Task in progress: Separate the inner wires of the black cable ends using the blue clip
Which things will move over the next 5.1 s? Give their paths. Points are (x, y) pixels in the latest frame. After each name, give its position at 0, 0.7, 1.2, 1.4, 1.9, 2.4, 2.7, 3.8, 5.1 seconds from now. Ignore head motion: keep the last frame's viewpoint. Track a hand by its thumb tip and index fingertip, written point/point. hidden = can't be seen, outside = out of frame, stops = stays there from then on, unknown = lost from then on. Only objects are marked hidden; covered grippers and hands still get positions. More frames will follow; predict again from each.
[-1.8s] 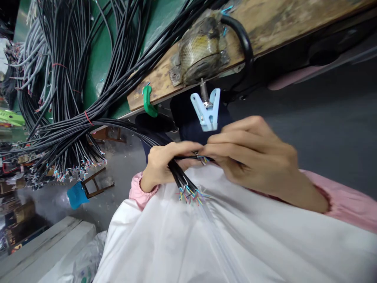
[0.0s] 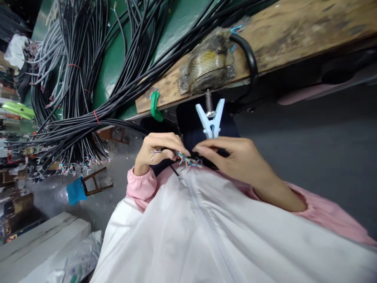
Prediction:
left hand: (183, 162)/(187, 160) (206, 170)/(203, 162) (214, 168)/(200, 162) (211, 173)/(211, 152) (205, 172)/(221, 160) (200, 169)/(202, 175) (209, 165)/(204, 159) (228, 148)/(206, 151) (204, 159)/(197, 153)
right hand: (193, 151)/(195, 159) (214, 163)/(211, 163) (207, 152)/(203, 159) (210, 159)/(210, 167) (206, 161)/(215, 171) (212, 152)/(206, 160) (208, 151)/(201, 160) (240, 99)/(202, 133) (205, 148)/(199, 153)

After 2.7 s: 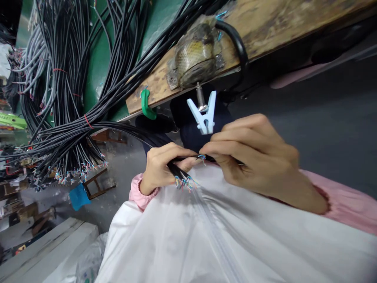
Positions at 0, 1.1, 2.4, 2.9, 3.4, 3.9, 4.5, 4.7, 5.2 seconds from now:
left hand: (206, 162)/(200, 156) (223, 143)/(201, 148) (200, 157)/(193, 150) (196, 167)/(204, 163) (207, 165)/(194, 161) (212, 152)/(194, 152) (221, 143)/(203, 145) (219, 151)/(203, 147) (186, 147)/(189, 144)
right hand: (203, 148)/(197, 158) (229, 92)/(195, 129) (199, 146)/(194, 150) (204, 145)/(200, 149) (198, 148)/(202, 156) (202, 96)/(188, 124) (221, 89)/(187, 127) (226, 103)/(196, 128) (201, 139)/(201, 144)

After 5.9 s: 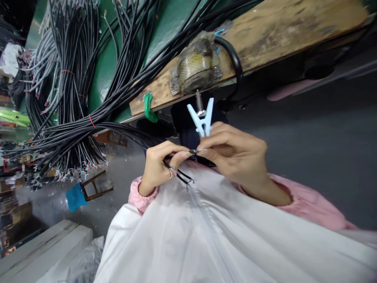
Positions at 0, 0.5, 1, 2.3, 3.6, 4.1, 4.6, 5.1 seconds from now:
left hand: (194, 153)/(192, 157) (207, 157)/(191, 156) (182, 148)/(179, 155) (190, 159)/(193, 165) (214, 148)/(198, 150) (188, 156)/(184, 149) (194, 155)/(186, 151) (190, 152)/(184, 158)
right hand: (191, 152)/(198, 156) (210, 112)/(195, 128) (210, 134)/(188, 141) (198, 143)/(188, 149) (216, 95)/(186, 126) (188, 142)/(192, 144) (191, 145)/(184, 147) (194, 141)/(189, 145)

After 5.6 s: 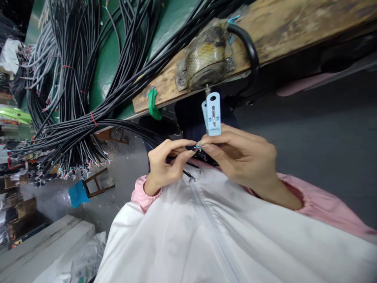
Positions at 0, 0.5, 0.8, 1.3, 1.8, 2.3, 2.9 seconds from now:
left hand: (195, 152)/(196, 144) (195, 153)/(197, 145) (192, 159)/(215, 159) (189, 163)/(201, 172) (193, 164)/(199, 174) (212, 165)/(203, 159) (221, 144)/(202, 152)
right hand: (200, 144)/(196, 151) (201, 145)/(198, 152) (204, 145)/(200, 151) (199, 153)/(194, 164) (204, 157)/(195, 163) (208, 151)/(203, 160) (218, 94)/(198, 121)

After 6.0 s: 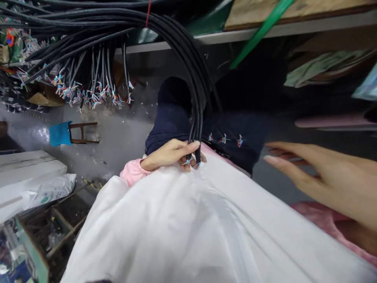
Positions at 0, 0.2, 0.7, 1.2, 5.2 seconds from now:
black cable bundle with red tie: (148, 14) (148, 21) (181, 42) (191, 56) outside
left hand: (207, 142)/(206, 165) (207, 142)/(206, 167) (203, 143)/(213, 167) (210, 152)/(213, 167) outside

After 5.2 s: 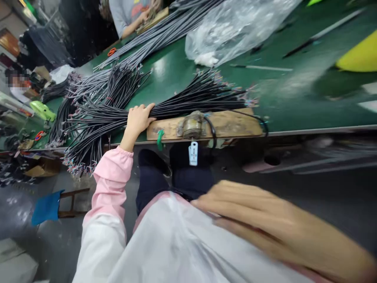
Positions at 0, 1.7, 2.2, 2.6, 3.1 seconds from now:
black cable bundle with red tie: (138, 117) (151, 124) stops
thinner black cable bundle with red tie: hidden (127, 104) (138, 126) (140, 129) (139, 131)
left hand: (157, 119)/(157, 105) (82, 59)/(121, 71) (171, 190)/(192, 194) (178, 206)/(179, 202) (184, 173)/(185, 170)

